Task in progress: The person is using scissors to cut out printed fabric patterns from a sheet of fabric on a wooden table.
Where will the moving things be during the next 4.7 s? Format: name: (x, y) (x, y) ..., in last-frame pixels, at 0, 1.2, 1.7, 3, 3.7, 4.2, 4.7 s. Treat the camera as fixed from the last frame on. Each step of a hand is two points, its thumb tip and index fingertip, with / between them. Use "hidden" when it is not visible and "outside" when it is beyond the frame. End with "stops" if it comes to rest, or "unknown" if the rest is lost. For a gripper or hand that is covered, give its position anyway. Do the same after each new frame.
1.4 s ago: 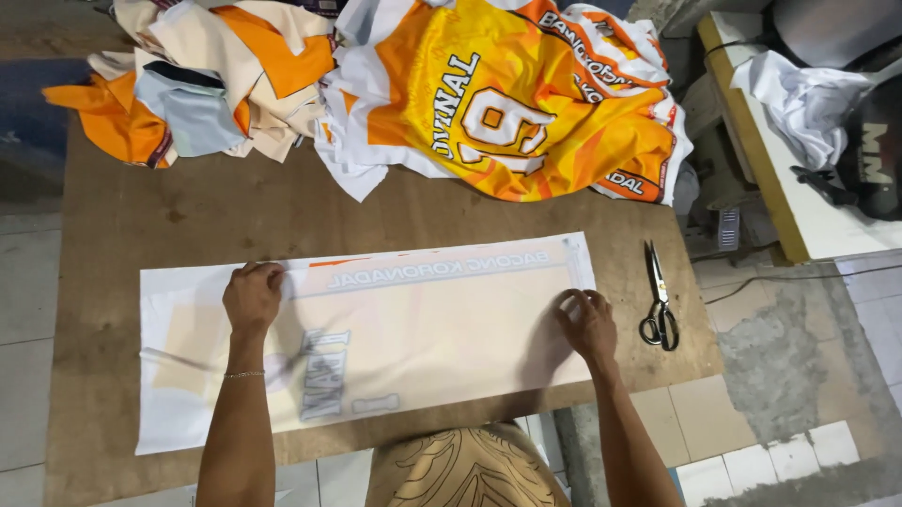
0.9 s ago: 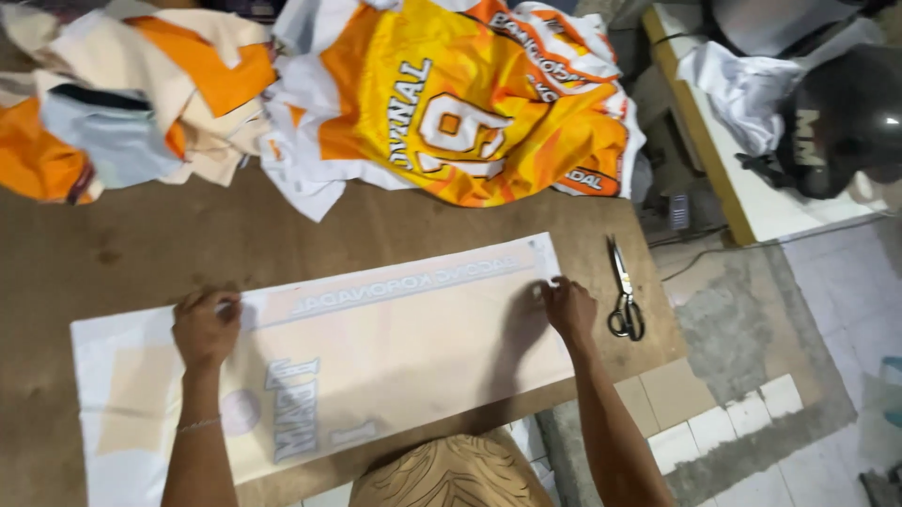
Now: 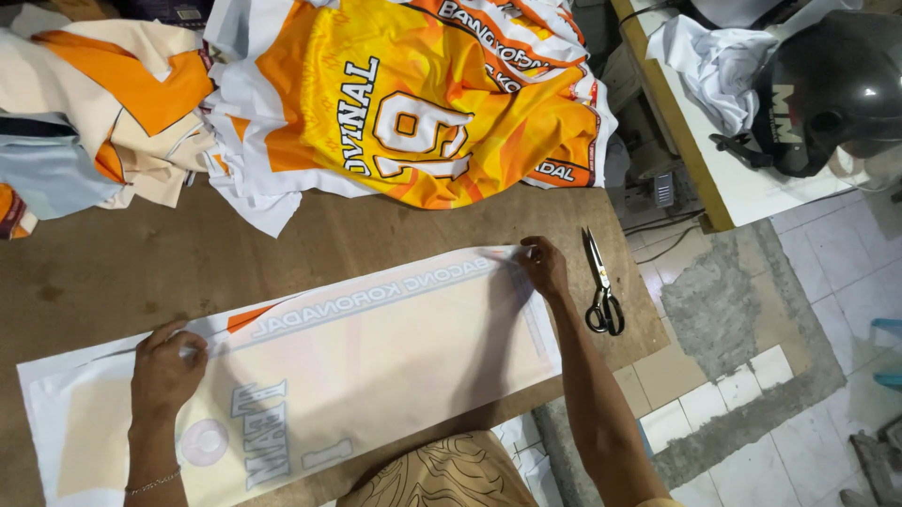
folded printed jersey fabric: (310, 383) (365, 344) (357, 342) (346, 348) (355, 343) (312, 365) (312, 365)
black-handled scissors: (602, 286) (602, 286) (602, 286) (602, 286) (602, 286) (599, 284) (579, 288)
left hand: (198, 351)/(202, 347) (101, 386)/(83, 380) (91, 358)/(95, 355) (154, 506)/outside outside (170, 441)/(136, 459) (498, 343)/(486, 316)
right hand: (518, 254)/(522, 243) (493, 282)/(512, 246) (468, 300)/(482, 285) (466, 317)/(492, 298) (472, 308)/(494, 290) (585, 318)/(589, 299) (583, 326)/(592, 304)

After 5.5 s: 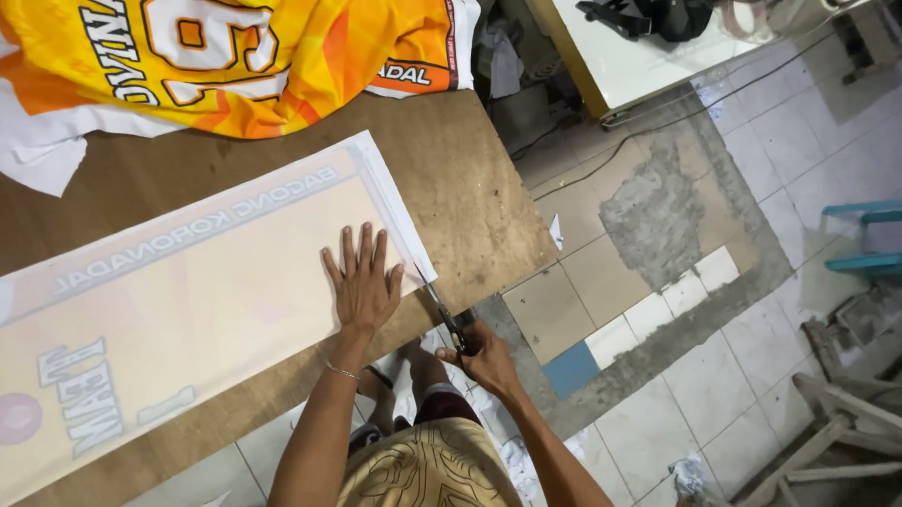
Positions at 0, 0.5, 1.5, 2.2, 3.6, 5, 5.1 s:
black-handled scissors: (444, 313) (437, 290) (420, 249) (397, 210) (441, 203) (305, 281) (327, 254)
left hand: (401, 266)/(384, 232) (406, 268)/(376, 230) (408, 268)/(375, 229) (408, 271)/(374, 231) (413, 259)/(376, 224) (102, 433)/(93, 416) (101, 443)/(90, 425)
right hand: (438, 353)/(461, 337) (432, 330)/(450, 314) (427, 286)/(431, 279) (399, 249)/(408, 237) (434, 216)/(439, 223) (307, 281)/(323, 292) (334, 262)/(350, 264)

